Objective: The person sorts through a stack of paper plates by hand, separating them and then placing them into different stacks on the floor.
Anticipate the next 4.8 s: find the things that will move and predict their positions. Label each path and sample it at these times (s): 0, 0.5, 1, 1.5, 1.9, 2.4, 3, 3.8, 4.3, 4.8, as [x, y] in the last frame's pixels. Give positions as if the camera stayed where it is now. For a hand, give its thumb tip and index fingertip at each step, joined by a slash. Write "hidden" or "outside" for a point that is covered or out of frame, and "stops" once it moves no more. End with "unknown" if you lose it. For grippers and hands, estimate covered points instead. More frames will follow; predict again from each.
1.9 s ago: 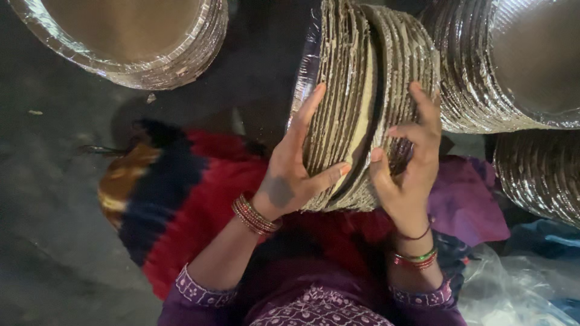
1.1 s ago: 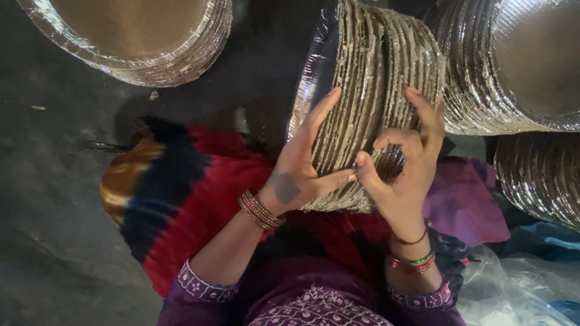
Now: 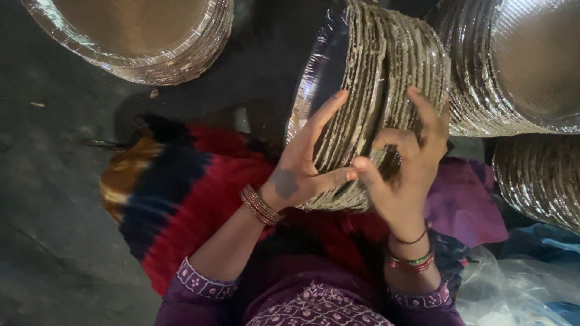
bunch of silver paper plates: [369, 107] [368, 106] [362, 107] [360, 107] [357, 105] [355, 107] [349, 107] [309, 119] [289, 123] [335, 110]
left hand: [356, 176]/[339, 95] [348, 166]/[334, 98] [341, 156]/[330, 93] [344, 155]/[332, 100] [341, 150]/[336, 95] [349, 162]/[345, 101] [341, 157]/[345, 108] [343, 159]/[334, 116] [342, 158]/[332, 116] [370, 184]/[347, 113]
right hand: [353, 156]/[379, 146] [358, 149]/[375, 143] [370, 154]/[357, 148] [352, 147]/[368, 145] [363, 153]/[348, 142] [348, 145]/[364, 140] [360, 141]/[372, 138] [353, 139]/[369, 128] [355, 136]/[368, 124] [485, 90]/[461, 87]

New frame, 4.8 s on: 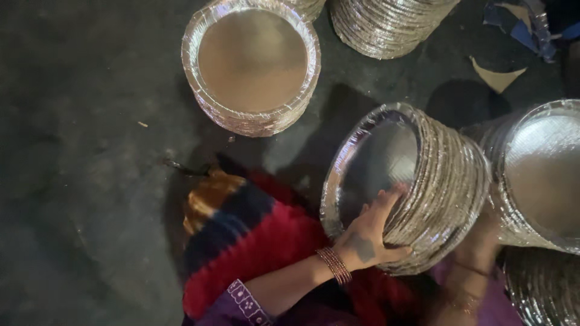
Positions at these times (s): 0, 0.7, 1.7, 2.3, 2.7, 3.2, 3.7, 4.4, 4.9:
bunch of silver paper plates: [406, 187] [284, 13] [286, 36] [343, 89] stops
bunch of silver paper plates: [546, 177] [546, 177] [561, 175] outside outside [467, 205] [429, 180] [456, 187] [452, 190]
left hand: [407, 255]/[397, 189] [325, 126]/[338, 75] [255, 114]/[277, 92] [385, 248]/[405, 210] [393, 225]/[384, 185] [408, 247]/[393, 183] [427, 260]/[413, 191] [419, 250]/[400, 177] [418, 247]/[407, 183]
right hand: [517, 200]/[497, 193] [355, 92]/[332, 87] [542, 230]/[526, 223] [555, 245]/outside [365, 251]/[409, 222] [452, 224]/[469, 197] [440, 226]/[444, 206] [448, 226]/[449, 221] [419, 233]/[435, 226]

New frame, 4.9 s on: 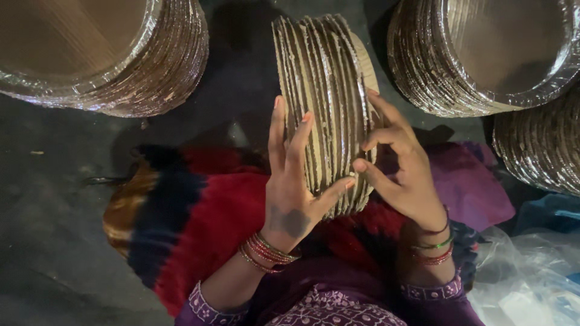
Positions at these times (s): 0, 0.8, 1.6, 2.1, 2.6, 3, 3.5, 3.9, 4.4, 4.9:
bunch of silver paper plates: [326, 116] [338, 115] [342, 115] [336, 113] [336, 111] [333, 113] [332, 114] [336, 114] [336, 118] [314, 139]
left hand: [356, 181]/[305, 115] [358, 181]/[307, 114] [360, 190]/[309, 116] [361, 190]/[305, 115] [357, 193]/[313, 113] [359, 196]/[314, 114] [360, 196]/[321, 119] [361, 198]/[320, 119] [363, 201]/[323, 120] [370, 210]/[349, 158]
right hand: [354, 164]/[367, 148] [351, 159]/[371, 150] [344, 162]/[375, 149] [367, 162]/[348, 164] [362, 157]/[371, 139] [363, 159]/[353, 150] [355, 162]/[370, 145] [364, 167]/[350, 158] [351, 161]/[357, 160] [400, 112]/[365, 105]

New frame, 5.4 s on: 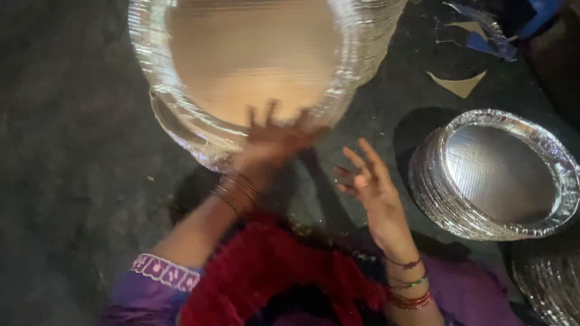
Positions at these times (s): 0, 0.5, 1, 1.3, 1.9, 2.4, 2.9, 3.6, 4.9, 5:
bunch of silver paper plates: [249, 59] [198, 77] [206, 89] [195, 96] stops
bunch of silver paper plates: [503, 172] [479, 158] [477, 148] [481, 144] [313, 174] [327, 178] [332, 171] [341, 175] stops
left hand: [292, 143]/[317, 124] [212, 149]/[232, 130] [236, 162]/[252, 130] [328, 203]/[342, 174] [327, 198]/[317, 175] [347, 230]/[308, 165] [345, 226]/[317, 164] [341, 223]/[315, 163] [340, 220]/[320, 164] [343, 225]/[319, 165]
right hand: [369, 180]/[364, 148] [507, 200]/[498, 206] [514, 191]/[495, 195] [487, 185]/[520, 195] [309, 231]/[340, 184] [352, 201]/[357, 180] [346, 206]/[354, 180] [371, 206]/[352, 200] [370, 202]/[365, 205] [355, 208]/[367, 207]

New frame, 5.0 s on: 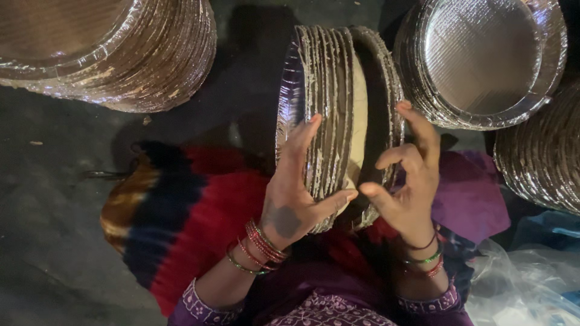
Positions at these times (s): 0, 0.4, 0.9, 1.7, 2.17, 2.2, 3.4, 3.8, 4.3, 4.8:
left hand: [352, 193]/[312, 120] [351, 190]/[314, 119] [358, 197]/[318, 120] [365, 207]/[327, 125] [359, 208]/[334, 124] [358, 208]/[336, 124] [352, 201]/[334, 124] [357, 210]/[341, 128] [356, 213]/[341, 128] [358, 223]/[347, 131]
right hand: [367, 172]/[382, 167] [379, 169]/[377, 150] [377, 162]/[369, 164] [368, 172]/[360, 163] [339, 182]/[375, 162] [340, 182]/[375, 162] [362, 172]/[354, 152] [342, 177]/[373, 156] [357, 172]/[347, 161] [336, 179]/[370, 158]

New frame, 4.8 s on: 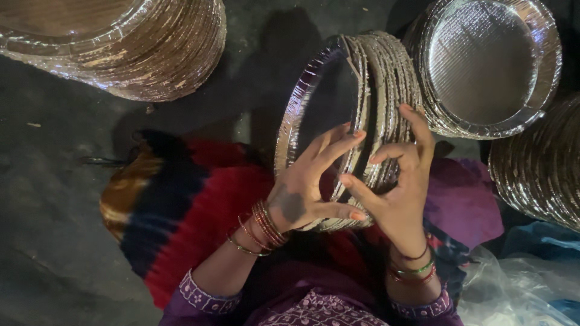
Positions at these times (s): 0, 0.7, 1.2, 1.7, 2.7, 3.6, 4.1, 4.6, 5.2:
bunch of silver paper plates: [348, 129] [339, 133] [337, 143] [329, 139] outside outside stops
bunch of silver paper plates: [485, 63] [485, 63] [485, 63] [485, 63] [485, 63] [431, 64] [450, 34] [298, 103] [299, 107]
left hand: [361, 221]/[358, 131] [357, 209]/[354, 142] [338, 187]/[335, 143] [367, 198]/[340, 138] [76, 15]/outside [166, 28]/outside [312, 129]/[297, 71] [315, 143]/[288, 80] [347, 161]/[278, 72]
right hand: [342, 177]/[377, 159] [357, 177]/[344, 166] [349, 174]/[346, 155] [374, 146]/[414, 110] [246, 114]/[238, 109] [424, 117]/[420, 120] [432, 101]/[492, 83] [305, 166]/[335, 104] [339, 152]/[347, 108]

